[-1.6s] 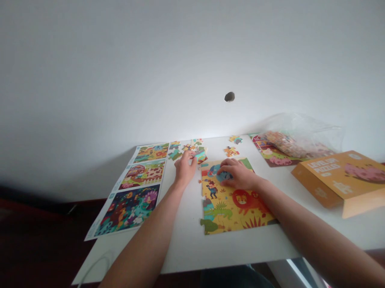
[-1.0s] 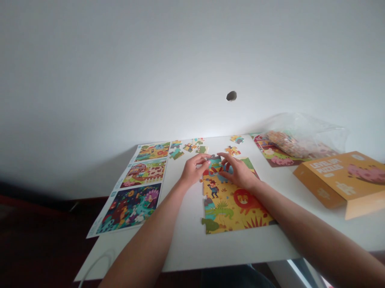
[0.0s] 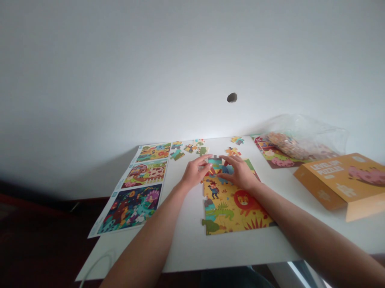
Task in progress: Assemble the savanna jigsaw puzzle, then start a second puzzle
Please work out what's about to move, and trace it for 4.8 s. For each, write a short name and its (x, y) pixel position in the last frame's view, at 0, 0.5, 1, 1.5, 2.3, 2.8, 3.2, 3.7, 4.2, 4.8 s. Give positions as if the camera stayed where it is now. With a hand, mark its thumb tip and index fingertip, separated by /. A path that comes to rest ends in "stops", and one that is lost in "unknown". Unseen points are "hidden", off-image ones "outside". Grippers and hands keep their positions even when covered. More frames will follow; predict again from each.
teal and red puzzle piece: (215, 166) (216, 165) (197, 157) (187, 158) (194, 161) stops
left hand: (211, 166)/(212, 156) (212, 171)/(215, 160) (199, 162)/(196, 160) (188, 161)/(181, 156) (196, 163)/(198, 158) (207, 168)/(208, 164) (203, 166)/(205, 160) (184, 162)/(186, 156) (183, 162)/(183, 159) (180, 159)/(183, 155)
right hand: (220, 173)/(219, 159) (220, 171)/(222, 159) (220, 172)/(222, 159) (222, 172)/(222, 161) (229, 164)/(232, 155) (230, 164)/(230, 157) stops

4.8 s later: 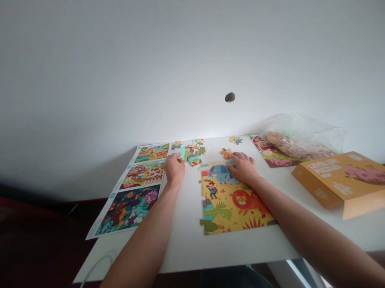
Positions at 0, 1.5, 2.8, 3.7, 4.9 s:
teal and green bush puzzle piece: (179, 153) (217, 165) (200, 157) (210, 172) (215, 165)
left hand: (179, 159)/(181, 155) (210, 172)/(212, 156) (192, 158)/(192, 153) (204, 165)/(203, 167) (205, 171)/(209, 166)
right hand: (228, 164)/(228, 157) (228, 163)/(220, 157) (227, 172)/(224, 168) (226, 185)/(220, 167) (219, 176)/(220, 160)

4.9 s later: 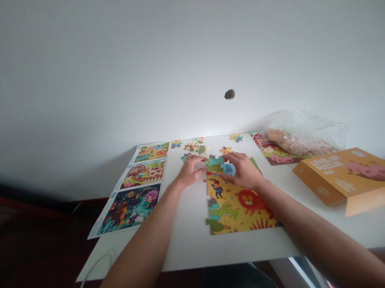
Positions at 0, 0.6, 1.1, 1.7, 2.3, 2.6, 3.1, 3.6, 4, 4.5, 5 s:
teal and green bush puzzle piece: (215, 164) (196, 214) (197, 228) (200, 223) stops
left hand: (206, 169)/(210, 164) (211, 179)/(216, 174) (212, 180)/(217, 173) (212, 180)/(217, 173) (212, 180)/(217, 174) (211, 180)/(217, 174) (212, 180)/(217, 173) (212, 179)/(217, 174) (212, 179)/(217, 174) (212, 179)/(217, 174) (215, 181)/(217, 174)
right hand: (220, 174)/(220, 158) (207, 228)/(204, 201) (213, 238)/(199, 222) (212, 238)/(201, 218) (212, 238)/(200, 219) (212, 238)/(200, 219) (212, 237)/(201, 219) (219, 216)/(204, 214) (221, 213)/(206, 213) (221, 213)/(206, 215) (223, 213)/(207, 220)

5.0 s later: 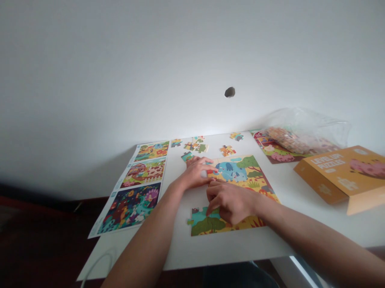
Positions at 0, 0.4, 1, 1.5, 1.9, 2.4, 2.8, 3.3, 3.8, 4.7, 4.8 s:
teal and red puzzle piece: (187, 157) (187, 157) (186, 157) (192, 159) (192, 159) (205, 157) (215, 163) (215, 165) (202, 154) (198, 161) (197, 162)
left hand: (215, 180)/(217, 173) (216, 180)/(217, 173) (203, 166)/(204, 156) (195, 162)/(194, 153) (194, 162)/(194, 153) (209, 160)/(205, 148) (211, 162)/(210, 152) (212, 163)/(212, 155) (200, 155)/(198, 148) (200, 163)/(204, 160) (198, 163)/(202, 160)
right hand: (223, 211)/(207, 219) (223, 212)/(207, 220) (222, 201)/(210, 206) (227, 172)/(219, 171) (226, 172)/(218, 171) (216, 170)/(216, 167) (221, 168)/(220, 170) (223, 167)/(222, 169) (223, 166)/(221, 168) (224, 169)/(219, 169) (224, 169)/(219, 170)

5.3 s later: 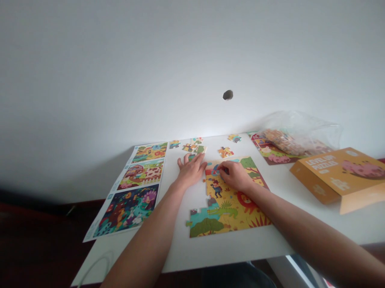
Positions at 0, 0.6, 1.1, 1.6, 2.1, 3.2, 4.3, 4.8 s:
cream puzzle piece with green treetop: (200, 150) (195, 149) (195, 148) (195, 149) (189, 152) (198, 158) (190, 156) (192, 159)
yellow multicolored puzzle piece: (188, 148) (185, 147) (184, 147) (184, 147) (180, 149) stops
left hand: (205, 164)/(206, 155) (205, 167)/(205, 159) (208, 169)/(209, 162) (207, 169)/(206, 159) (202, 164)/(197, 159) (198, 162)/(197, 156) (195, 161)/(192, 156) (195, 161)/(190, 155)
right hand: (221, 170)/(218, 171) (226, 167)/(226, 158) stops

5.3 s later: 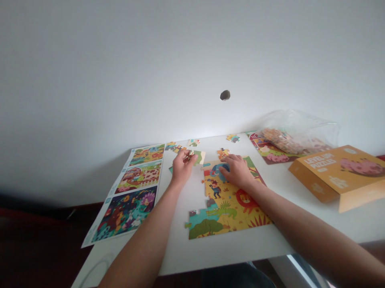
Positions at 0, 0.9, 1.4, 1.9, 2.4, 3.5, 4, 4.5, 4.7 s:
cream puzzle piece with green treetop: (197, 158) (213, 167) (195, 163) (194, 164) (194, 163) hidden (193, 163) (191, 163) (195, 164)
left hand: (197, 156)/(194, 156) (210, 170)/(212, 160) (191, 163)/(193, 157) (191, 163)/(191, 157) (198, 164)/(200, 160) (210, 176)/(213, 170) (195, 164)/(195, 159) (190, 160)/(186, 156) (192, 161)/(192, 156)
right hand: (221, 168)/(221, 162) (218, 163)/(220, 169) (219, 166)/(218, 169) (220, 169)/(218, 169) (221, 170)/(218, 169) (226, 175)/(220, 166) stops

